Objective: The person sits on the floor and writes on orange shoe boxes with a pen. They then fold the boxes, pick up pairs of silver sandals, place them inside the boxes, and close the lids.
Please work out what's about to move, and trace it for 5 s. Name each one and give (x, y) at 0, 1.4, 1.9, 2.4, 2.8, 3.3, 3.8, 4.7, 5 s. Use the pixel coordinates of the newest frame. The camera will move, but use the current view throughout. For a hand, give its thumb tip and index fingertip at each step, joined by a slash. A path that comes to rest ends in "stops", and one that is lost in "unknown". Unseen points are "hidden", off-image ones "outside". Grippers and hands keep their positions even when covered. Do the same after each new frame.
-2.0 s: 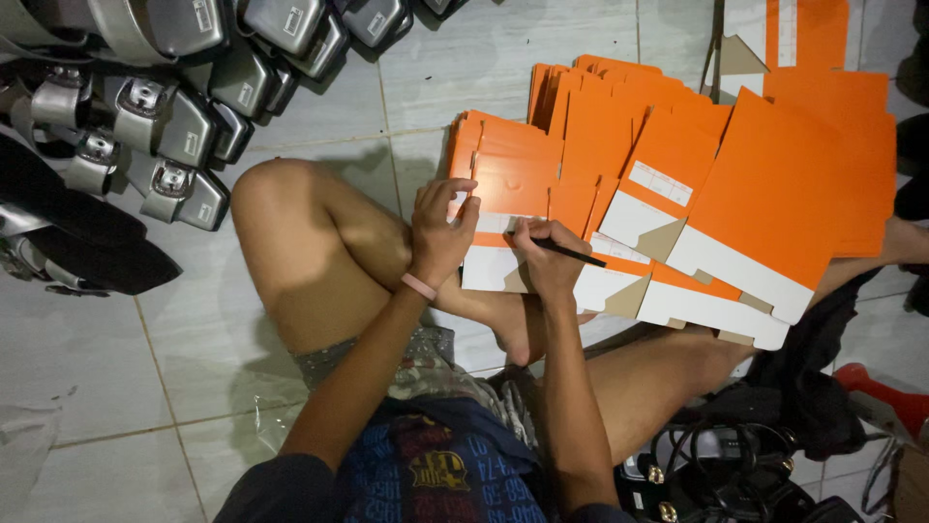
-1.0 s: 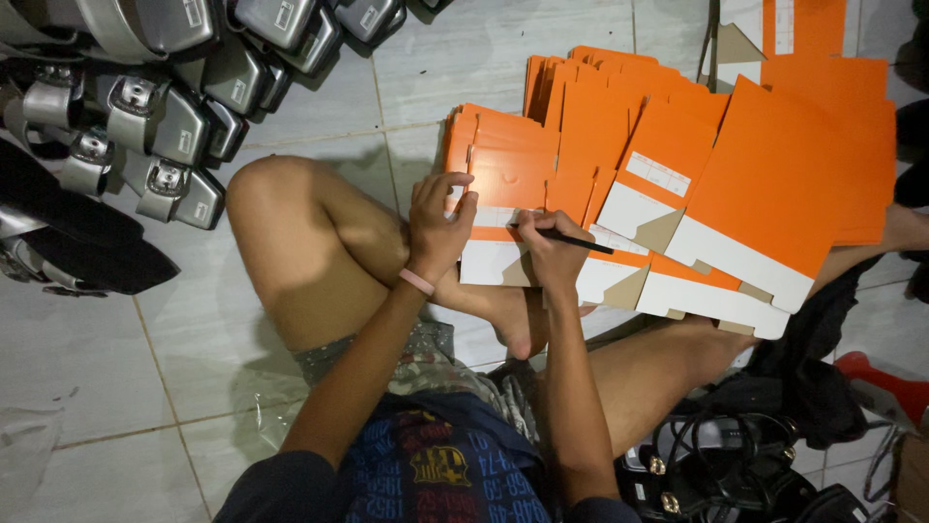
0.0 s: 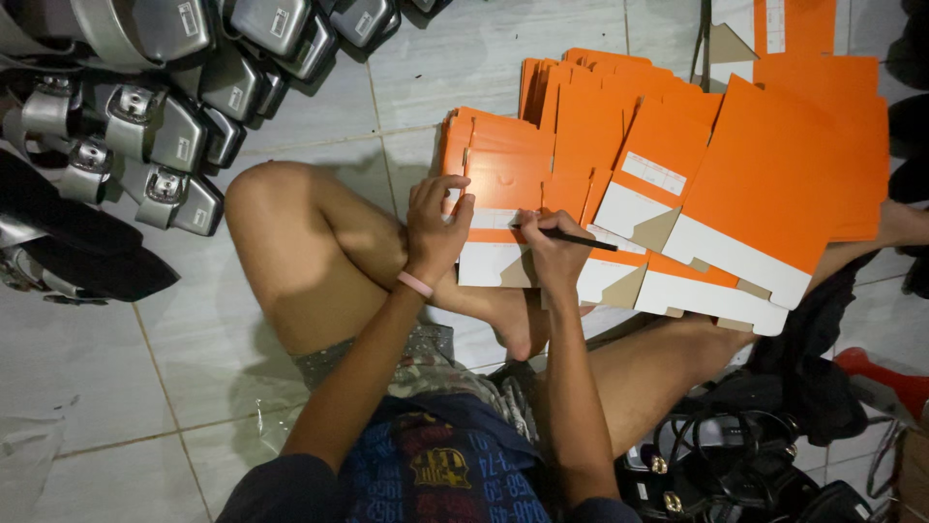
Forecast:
black pen: (566, 237) (583, 237) (585, 238) (591, 231) (800, 224) (783, 219) (798, 239) (831, 282) (730, 295)
flat orange shoe box: (729, 193) (729, 193) (729, 193) (729, 193) (729, 193) (704, 162) (778, 248) (843, 177) (839, 163)
flat orange shoe box: (507, 190) (528, 183) (530, 187) (533, 187) (530, 174) (528, 172) (528, 172) (475, 168) (485, 166)
left hand: (468, 198)/(464, 182) (474, 191)/(469, 174) (472, 191)/(465, 175) (470, 190)/(463, 174) (475, 169)/(455, 146) (596, 169)/(570, 140) (548, 218)/(532, 173) (484, 215)/(431, 165) (490, 197)/(447, 147)
right hand: (526, 212)/(532, 230) (547, 210)/(552, 226) (549, 212)/(555, 228) (554, 212)/(558, 230) (827, 204)/(824, 212) (758, 216)/(787, 226) (812, 290)/(845, 285) (858, 270)/(894, 282) (763, 287)/(732, 259)

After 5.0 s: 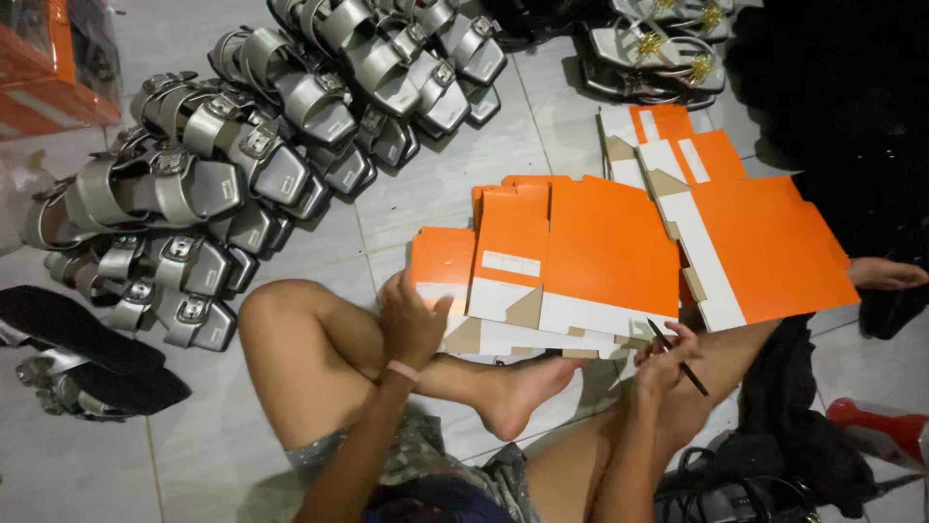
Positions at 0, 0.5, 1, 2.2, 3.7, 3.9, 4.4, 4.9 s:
black pen: (678, 357) (636, 354) (536, 331) (507, 328) (515, 323) (513, 322) (513, 324) (533, 325)
flat orange shoe box: (584, 264) (554, 275) (533, 281) (540, 286) (544, 279) stops
left hand: (451, 299)/(411, 266) (494, 309)/(456, 274) (453, 326)/(422, 306) (459, 332)/(425, 310) stops
right hand: (699, 344)/(670, 326) (612, 329)/(615, 315) (497, 315)/(506, 312) (472, 310)/(480, 322) (480, 308)/(489, 322) (480, 309)/(487, 320) (482, 310)/(488, 321) (500, 308)/(506, 322)

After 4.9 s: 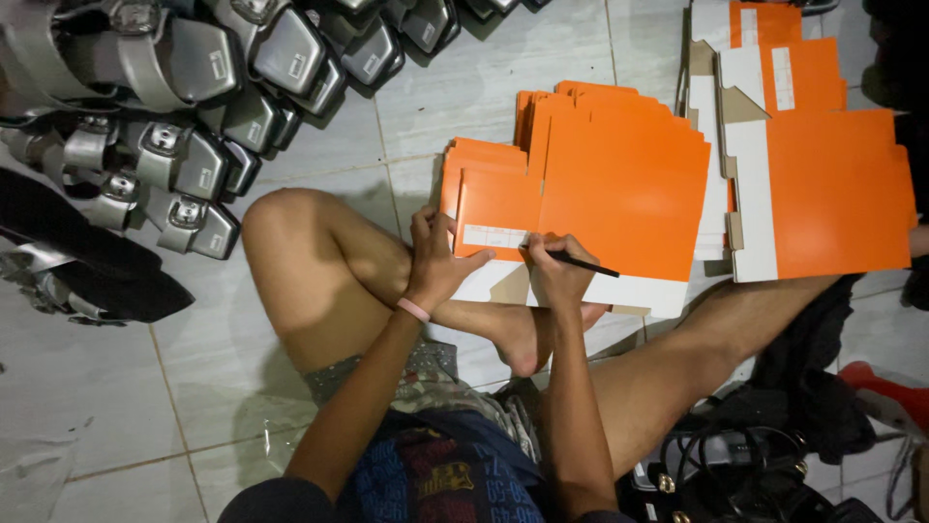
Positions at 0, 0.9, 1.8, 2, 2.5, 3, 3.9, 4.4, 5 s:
black pen: (572, 261) (573, 261) (549, 256) (532, 244) (527, 242) (533, 241) (536, 239) stops
flat orange shoe box: (592, 206) (594, 209) (672, 191) stops
left hand: (490, 258)/(453, 230) (482, 244)/(456, 228) (463, 243)/(438, 201) (468, 240)/(441, 205) (461, 231)/(438, 204) (459, 229)/(440, 205) (463, 224)/(445, 202) (462, 203)/(442, 205) (461, 204)/(434, 206)
right hand: (537, 237)/(542, 253) (538, 236)/(544, 253) (513, 233)/(517, 248) (497, 221)/(502, 234) (491, 222)/(496, 233) (496, 219)/(501, 232) (502, 218)/(508, 235) stops

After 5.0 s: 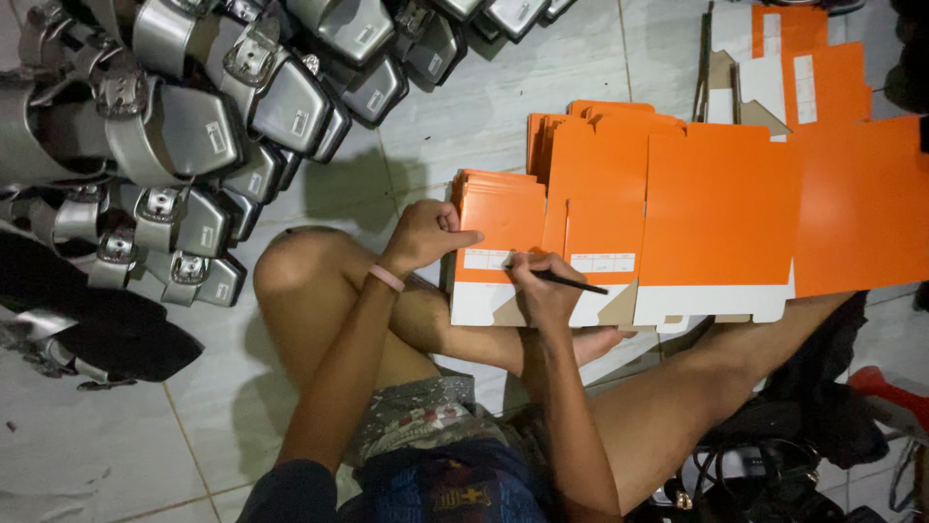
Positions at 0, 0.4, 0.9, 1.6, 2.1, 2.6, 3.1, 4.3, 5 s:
black pen: (559, 279) (571, 282) (575, 277) (610, 287) (589, 289) (555, 268) (558, 263) (561, 263) (566, 265)
flat orange shoe box: (502, 240) (502, 238) (504, 238) (517, 241) (605, 234) stops
left hand: (476, 237)/(447, 239) (476, 234)/(446, 236) (476, 231)/(447, 233) (478, 231)/(467, 234) (490, 217)/(478, 177) (492, 213)/(479, 169) stops
right hand: (519, 254)/(525, 270) (533, 254)/(537, 273) (534, 252)/(541, 269) (576, 257)/(578, 275) (550, 259)/(553, 272) (517, 244)/(522, 256) (520, 242)/(524, 254) (527, 242)/(531, 255) (526, 240)/(532, 259)

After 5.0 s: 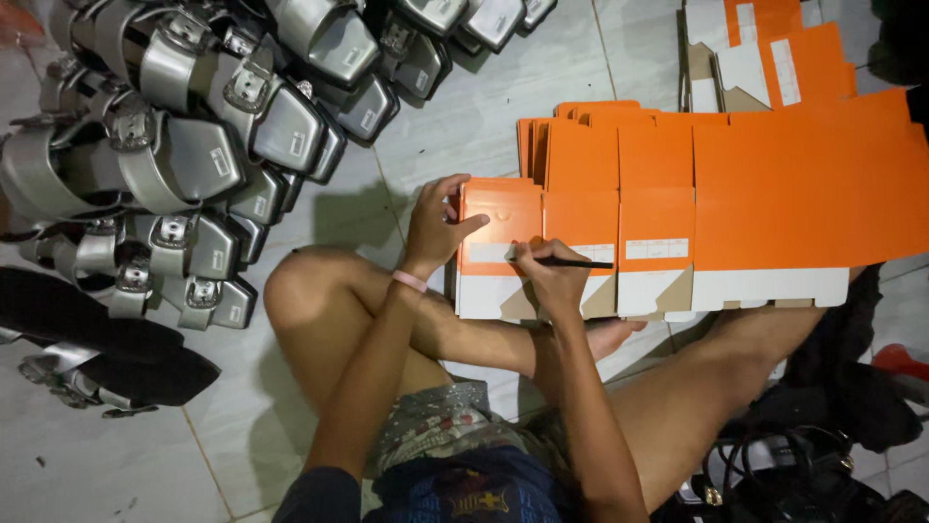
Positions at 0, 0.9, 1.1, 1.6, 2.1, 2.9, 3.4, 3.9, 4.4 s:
black pen: (562, 263) (576, 263) (576, 259) (573, 246) (633, 292) (588, 261) (548, 234) stops
flat orange shoe box: (501, 234) (501, 226) (498, 224) (495, 214) (527, 218) hidden hidden hidden hidden
flat orange shoe box: hidden hidden hidden hidden (502, 239) (502, 239) (490, 224) (494, 217) (492, 216)
left hand: (484, 219)/(466, 176) (459, 211)/(467, 172) (459, 216)/(465, 171) (456, 224)/(455, 176) (516, 237)/(508, 210) (451, 211)/(431, 185) (470, 211)/(461, 189) (466, 204)/(462, 190) (465, 204)/(461, 190)
right hand: (519, 243)/(528, 262) (538, 241)/(544, 257) (538, 238)/(545, 255) (535, 228)/(544, 251) (598, 260)/(598, 278) (544, 233)/(550, 250) (507, 218)/(516, 230) stops

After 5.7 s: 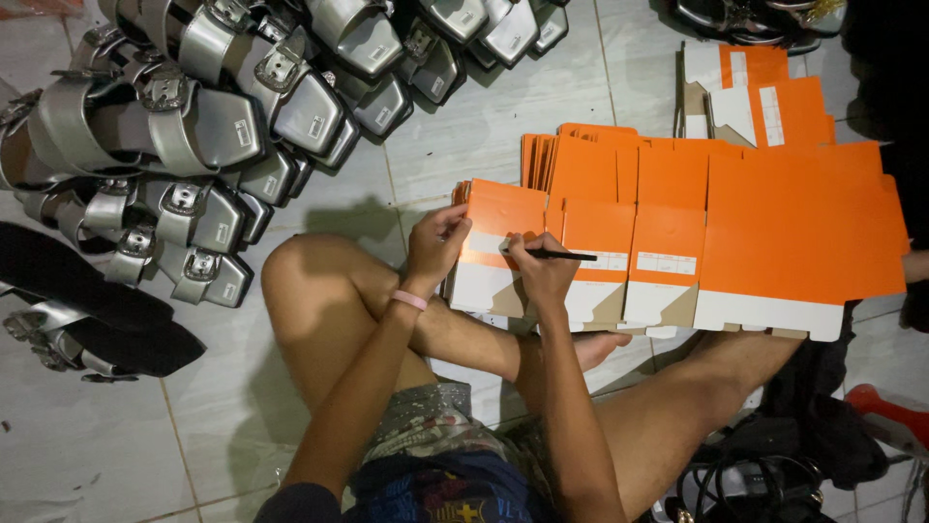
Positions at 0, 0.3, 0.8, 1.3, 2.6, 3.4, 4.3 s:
black pen: (552, 254) (551, 252) (553, 253) (570, 256) (720, 268) (816, 291) (701, 280)
flat orange shoe box: (749, 244) (749, 244) (749, 244) (749, 244) (749, 244) (731, 232) (605, 264)
flat orange shoe box: (597, 241) (597, 241) (597, 241) (597, 241) (597, 241) (580, 228) (509, 206)
flat orange shoe box: (502, 230) (503, 229) (506, 230) (512, 234) (582, 232) (571, 260) (489, 278)
left hand: (468, 221)/(466, 207) (468, 222)/(465, 206) (467, 221)/(466, 207) (465, 222)/(463, 206) (485, 197)/(481, 174) (480, 199)/(468, 183) (478, 221)/(460, 192)
right hand: (518, 236)/(525, 252) (517, 237)/(525, 252) (518, 237)/(525, 252) (537, 238)/(541, 256) (702, 233)/(698, 234) (813, 272)/(861, 282) (692, 273)/(691, 269)

